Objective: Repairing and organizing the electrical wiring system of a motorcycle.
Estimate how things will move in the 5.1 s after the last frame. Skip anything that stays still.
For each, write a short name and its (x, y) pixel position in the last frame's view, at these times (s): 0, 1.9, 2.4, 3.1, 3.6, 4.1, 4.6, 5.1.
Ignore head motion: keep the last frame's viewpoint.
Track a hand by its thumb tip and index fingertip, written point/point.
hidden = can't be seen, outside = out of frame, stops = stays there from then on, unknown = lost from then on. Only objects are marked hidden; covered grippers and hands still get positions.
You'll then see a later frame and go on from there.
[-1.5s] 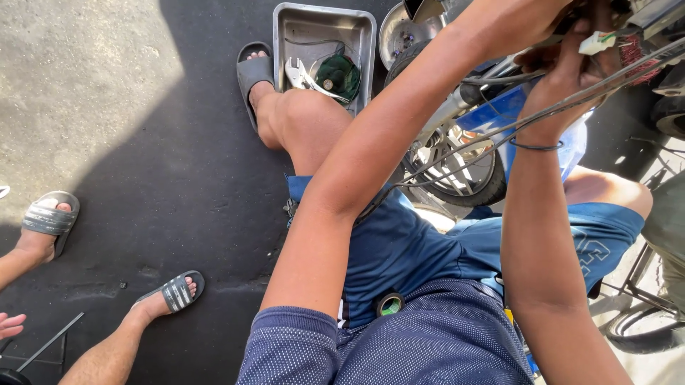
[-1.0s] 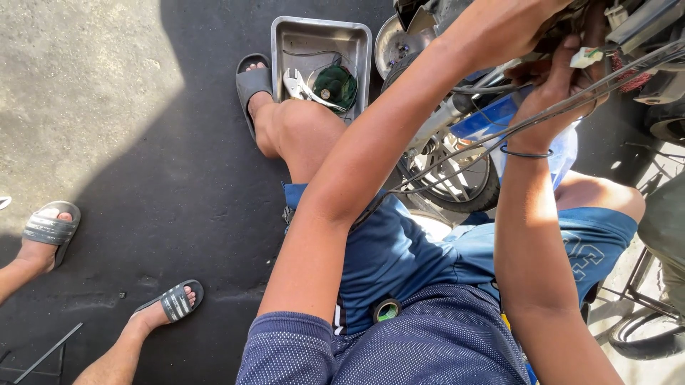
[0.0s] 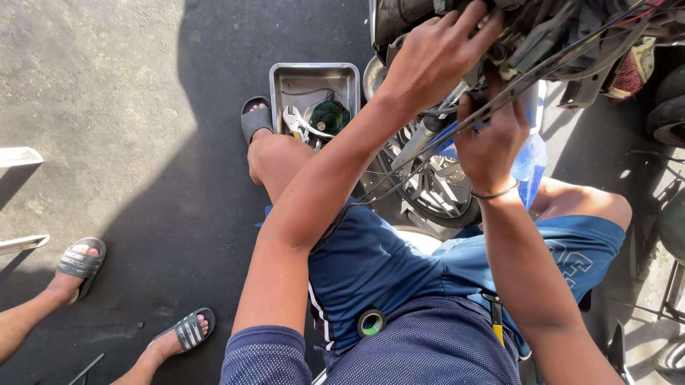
left hand: (465, 35)/(494, 6) (462, 8)/(467, 26) (459, 22)/(453, 39) (482, 43)/(447, 25) (477, 34)/(455, 19) (471, 50)/(444, 21) (472, 51)/(446, 19) (447, 38)/(470, 4)
right hand: (469, 91)/(486, 68) (474, 37)/(499, 11) (461, 44)/(480, 15) (458, 47)/(489, 14) (456, 64)/(482, 34) (459, 109)/(478, 88) (466, 111)/(484, 90) unknown

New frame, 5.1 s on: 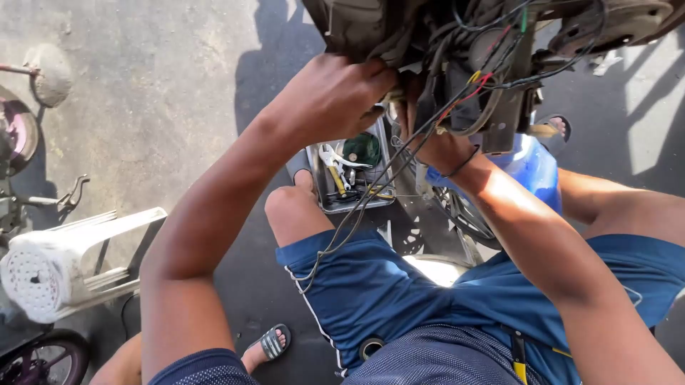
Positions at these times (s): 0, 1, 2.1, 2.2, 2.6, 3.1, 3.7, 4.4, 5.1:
wiring harness with white connector: hidden hidden (413, 80) (415, 84) (416, 89) (417, 89) (425, 88) (431, 85) (417, 86)
left hand: (377, 116)/(386, 86) (363, 96)/(376, 87) (394, 101)/(410, 76) (406, 115)/(411, 92) (424, 120)/(403, 88) (409, 122)/(390, 98) (403, 109)/(385, 80) (409, 106)/(383, 81) (398, 261)/(414, 249)

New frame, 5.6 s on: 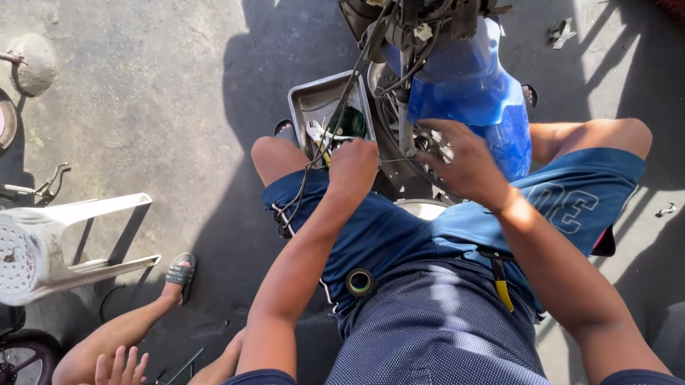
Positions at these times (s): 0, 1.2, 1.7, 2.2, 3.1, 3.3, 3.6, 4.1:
black and yellow wire stripper: (500, 276) (500, 276) (500, 276) (500, 276) (521, 287) (534, 297) (583, 261) (551, 205)
short thin wire piece: (390, 160) hidden hidden hidden (426, 174) (428, 178) (450, 175) (461, 205)
left hand: (366, 152)/(367, 158) (401, 161)/(403, 156) (391, 187)/(387, 183) (394, 178)/(393, 174) (411, 182)/(413, 187) (426, 184)/(425, 181) (431, 192)/(433, 179) (462, 222)/(458, 193)

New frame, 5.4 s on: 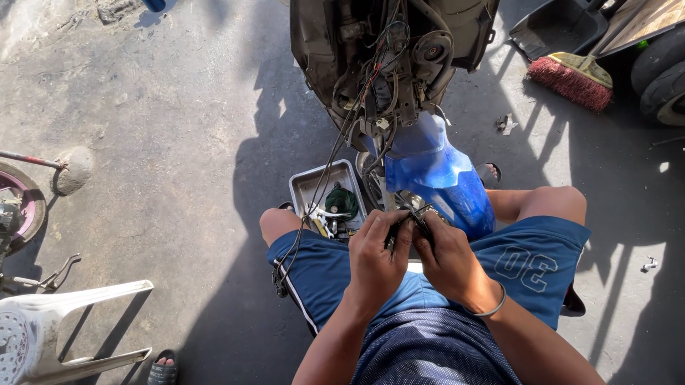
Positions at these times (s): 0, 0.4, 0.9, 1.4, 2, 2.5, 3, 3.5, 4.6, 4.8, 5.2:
black and yellow wire stripper: (424, 219) (421, 218) (455, 238) (488, 308) (488, 308) (488, 308) (488, 308) (488, 308) hidden hidden hidden
short thin wire piece: (408, 215) (405, 213) (367, 220) (414, 250) (412, 251) (410, 266) (401, 249) (397, 234) (390, 185) (390, 183) (386, 156)
wiring harness with white connector: (359, 105) (359, 105) (359, 105) (359, 105) (359, 105) (359, 105) (359, 105) (359, 105) (359, 105) (363, 117) (379, 113)
left hand: (410, 219)/(408, 216) (408, 217)/(407, 215) (351, 219)/(356, 218) (419, 250)/(414, 245) (405, 259)/(406, 253) (399, 260)/(397, 256) (384, 247)/(388, 244) (379, 236)/(382, 236) (346, 107)/(347, 106) (367, 117)/(346, 104) (368, 108)/(372, 105)
right hand: (416, 228)/(414, 236) (414, 227)/(412, 235) (452, 248)/(461, 245) (448, 269)/(440, 236) (420, 266)/(406, 265) (416, 271)/(406, 254) (406, 256)/(399, 250) (407, 245)/(403, 236) (390, 192)/(392, 189) (391, 189)/(394, 187) (389, 163)/(388, 164)

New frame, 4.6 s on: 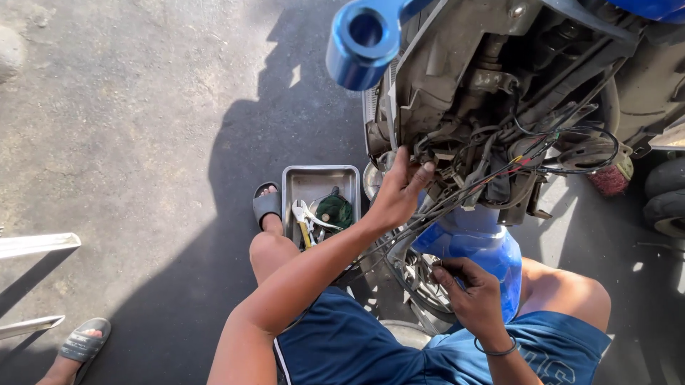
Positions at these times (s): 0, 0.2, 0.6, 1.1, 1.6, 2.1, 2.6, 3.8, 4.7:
short thin wire piece: (437, 262) (437, 260) (441, 225) (442, 186) (443, 179) (444, 175) (446, 174) stops
left hand: (430, 165)/(417, 150) (450, 185)/(416, 145) (440, 160)/(440, 152) (435, 147)/(440, 148) (438, 145)/(438, 139) (437, 146)/(438, 140) (440, 154)/(444, 146) (439, 156)/(440, 141) (440, 160)/(442, 150)
right hand: (436, 273)/(437, 267) (438, 270)/(440, 266) (444, 237)/(439, 234) (438, 197)/(437, 191) (441, 190)/(440, 187) (445, 185)/(443, 186) (445, 183)/(441, 191) (450, 185)/(477, 169) (450, 184)/(472, 165)

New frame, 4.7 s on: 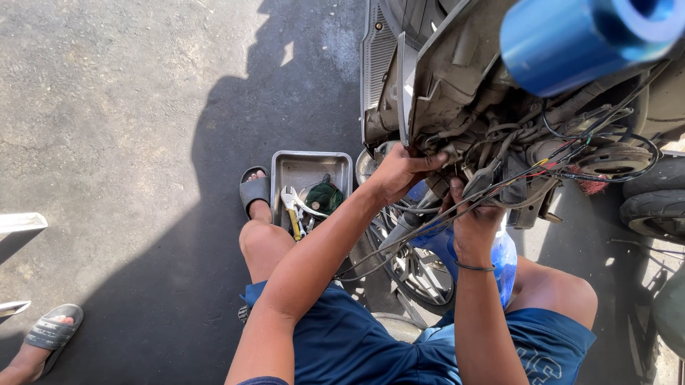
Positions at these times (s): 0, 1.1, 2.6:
short thin wire piece: (456, 171) (453, 175) (420, 237)
left hand: (449, 155)/(450, 145) (438, 141)/(440, 139) (400, 226)/(404, 222)
right hand: (456, 181)/(479, 161) (458, 178)/(460, 200) (432, 242)/(421, 245)

